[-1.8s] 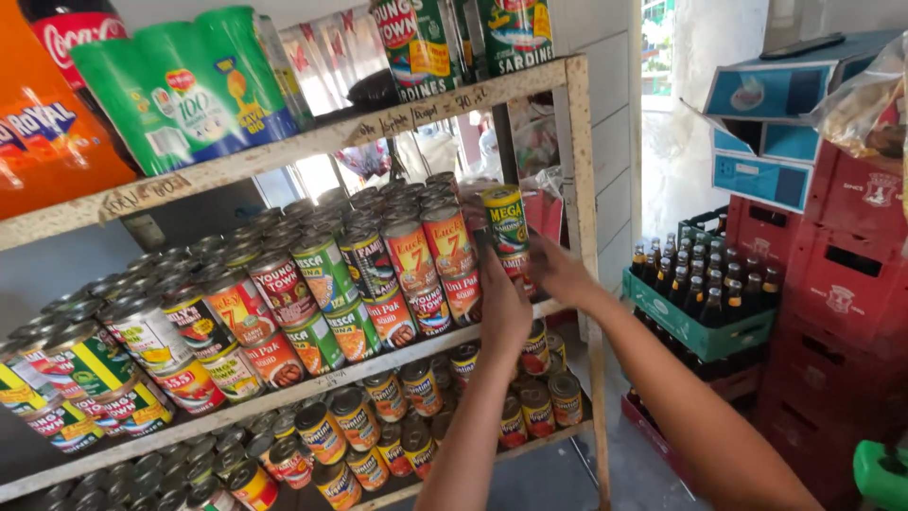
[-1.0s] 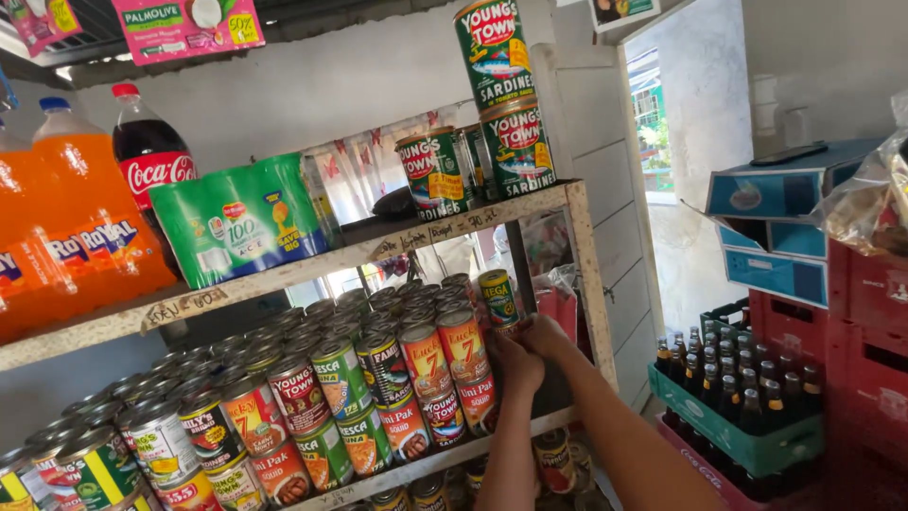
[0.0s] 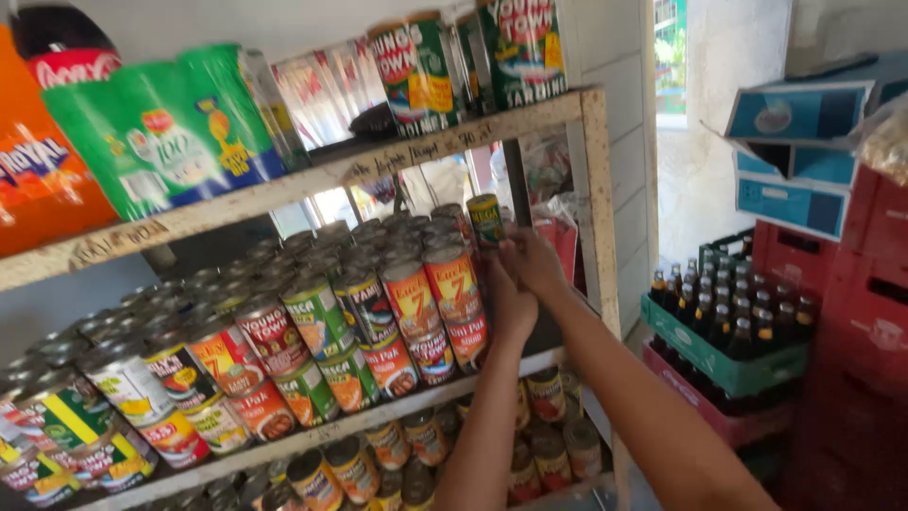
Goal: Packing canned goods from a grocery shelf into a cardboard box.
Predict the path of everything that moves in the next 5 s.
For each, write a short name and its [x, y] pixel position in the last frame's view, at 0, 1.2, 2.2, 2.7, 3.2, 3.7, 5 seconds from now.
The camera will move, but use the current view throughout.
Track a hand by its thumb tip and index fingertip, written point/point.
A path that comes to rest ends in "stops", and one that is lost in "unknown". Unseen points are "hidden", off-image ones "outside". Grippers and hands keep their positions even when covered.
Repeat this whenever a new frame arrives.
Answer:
small Young's Town can: hidden outside outside [556, 291] [526, 290] stops
left hand: [528, 270]/[503, 248] outside outside [550, 318]/[530, 293] [524, 319]/[502, 281] [537, 358]/[529, 336] outside
right hand: [506, 248]/[516, 239] outside outside [568, 313]/[577, 266] [537, 307]/[544, 267] [559, 362]/[559, 334] outside

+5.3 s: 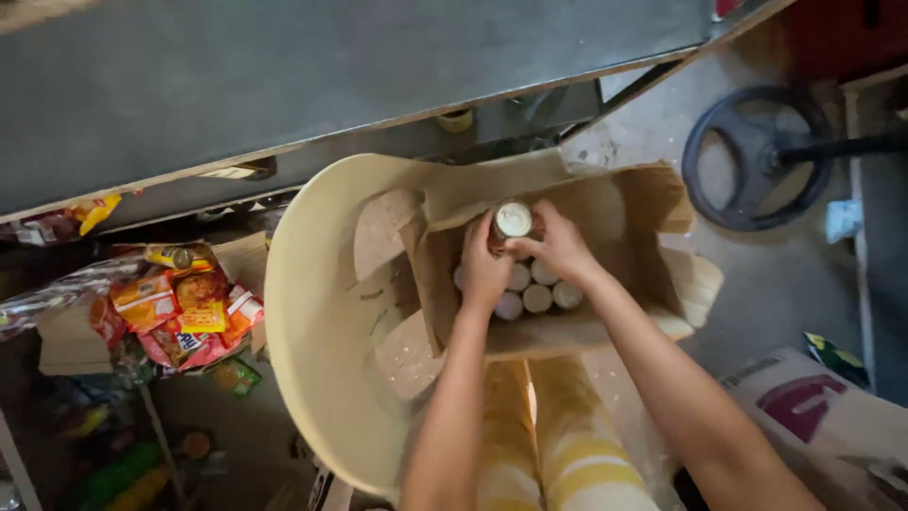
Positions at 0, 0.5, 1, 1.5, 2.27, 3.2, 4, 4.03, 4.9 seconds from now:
green Fresca tuna can: [512, 224] outside hidden hidden hidden hidden hidden hidden hidden
left hand: [507, 248]/[489, 209] [652, 398]/[640, 298] unknown
right hand: [511, 248]/[536, 206] [699, 436]/[690, 335] unknown

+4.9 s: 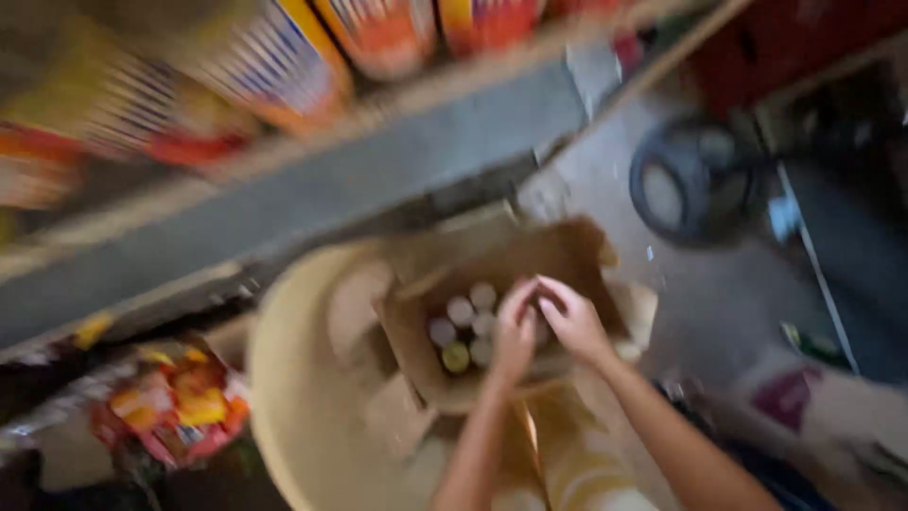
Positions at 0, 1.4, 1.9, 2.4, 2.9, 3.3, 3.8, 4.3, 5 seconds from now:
yellow-labelled pull-tab can: hidden hidden hidden hidden hidden hidden hidden [532, 315] [554, 318]
left hand: [530, 309]/[535, 282] [587, 358]/[568, 296] unknown
right hand: [543, 301]/[540, 279] [577, 328]/[599, 273] outside unknown

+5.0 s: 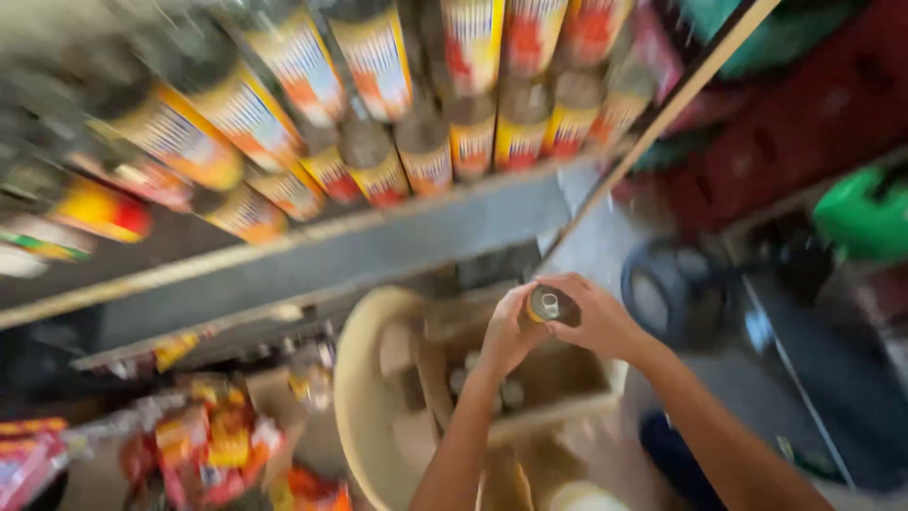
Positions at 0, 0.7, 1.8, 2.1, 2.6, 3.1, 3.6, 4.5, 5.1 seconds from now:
yellow-labelled pull-tab can: [543, 307] hidden outside hidden hidden hidden hidden hidden hidden
yellow and red 555 can: hidden hidden hidden hidden hidden hidden [472, 335] [637, 218] outside
left hand: [555, 326]/[540, 285] outside outside outside [588, 226]/[570, 179] [477, 313]/[473, 303] [468, 350]/[461, 333] [598, 257]/[595, 217] [604, 17]/outside
right hand: [551, 329]/[540, 287] outside outside outside [589, 235]/[581, 196] [511, 333]/[504, 322] [479, 349]/[470, 319] [625, 258]/[637, 201] outside

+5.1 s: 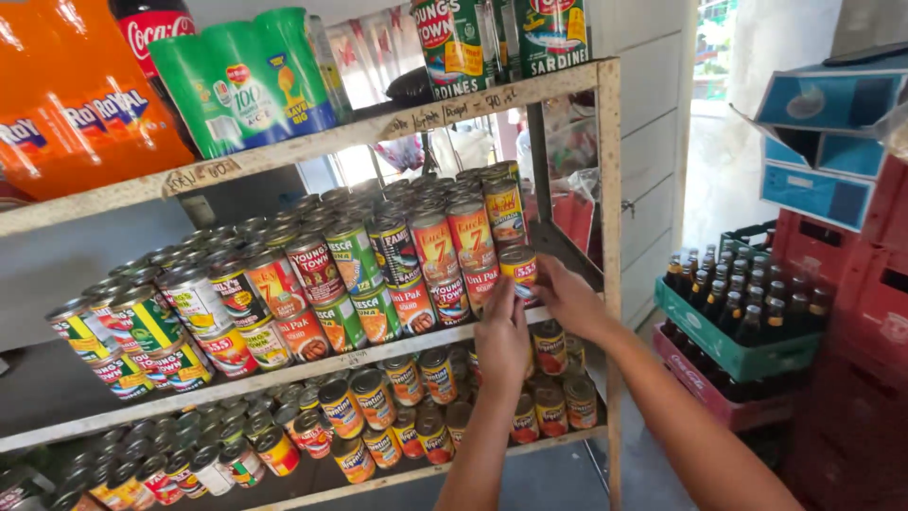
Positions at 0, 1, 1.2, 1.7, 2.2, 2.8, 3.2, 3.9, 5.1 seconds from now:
red Family's sardines can: hidden hidden hidden outside outside [545, 398] [545, 250] [512, 239] hidden
left hand: [520, 298]/[506, 273] [530, 430]/[529, 404] [524, 476]/[521, 454] outside outside [556, 426]/[548, 415] [532, 281]/[527, 259] [528, 311]/[512, 272] [523, 458]/[524, 441]
right hand: [535, 286]/[530, 252] [537, 434]/[531, 413] [539, 480]/[532, 462] outside outside [584, 419]/[583, 404] [548, 254]/[554, 233] [518, 262]/[526, 233] [541, 476]/[531, 445]

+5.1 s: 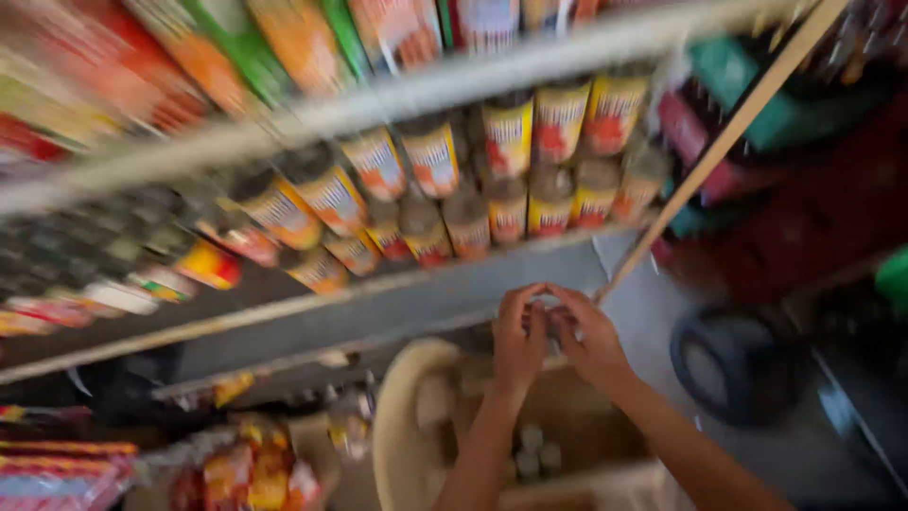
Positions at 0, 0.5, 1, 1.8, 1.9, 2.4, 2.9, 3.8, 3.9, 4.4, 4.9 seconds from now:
red Uni Pak can: hidden [513, 405] [502, 387] [749, 98] outside outside outside outside outside outside hidden
left hand: [540, 302]/[542, 282] [505, 416]/[494, 399] [508, 405]/[498, 377] [736, 125]/[724, 54] [800, 31]/outside [710, 49]/[721, 19] [675, 59]/[686, 3] outside outside [724, 174]/[697, 97] [548, 335]/[546, 319]
right hand: [559, 320]/[550, 285] [524, 413]/[510, 393] [512, 408]/[508, 390] [728, 147]/[779, 88] [790, 57]/outside [734, 34]/outside [697, 39]/outside outside outside [732, 194]/[722, 128] [570, 349]/[555, 333]

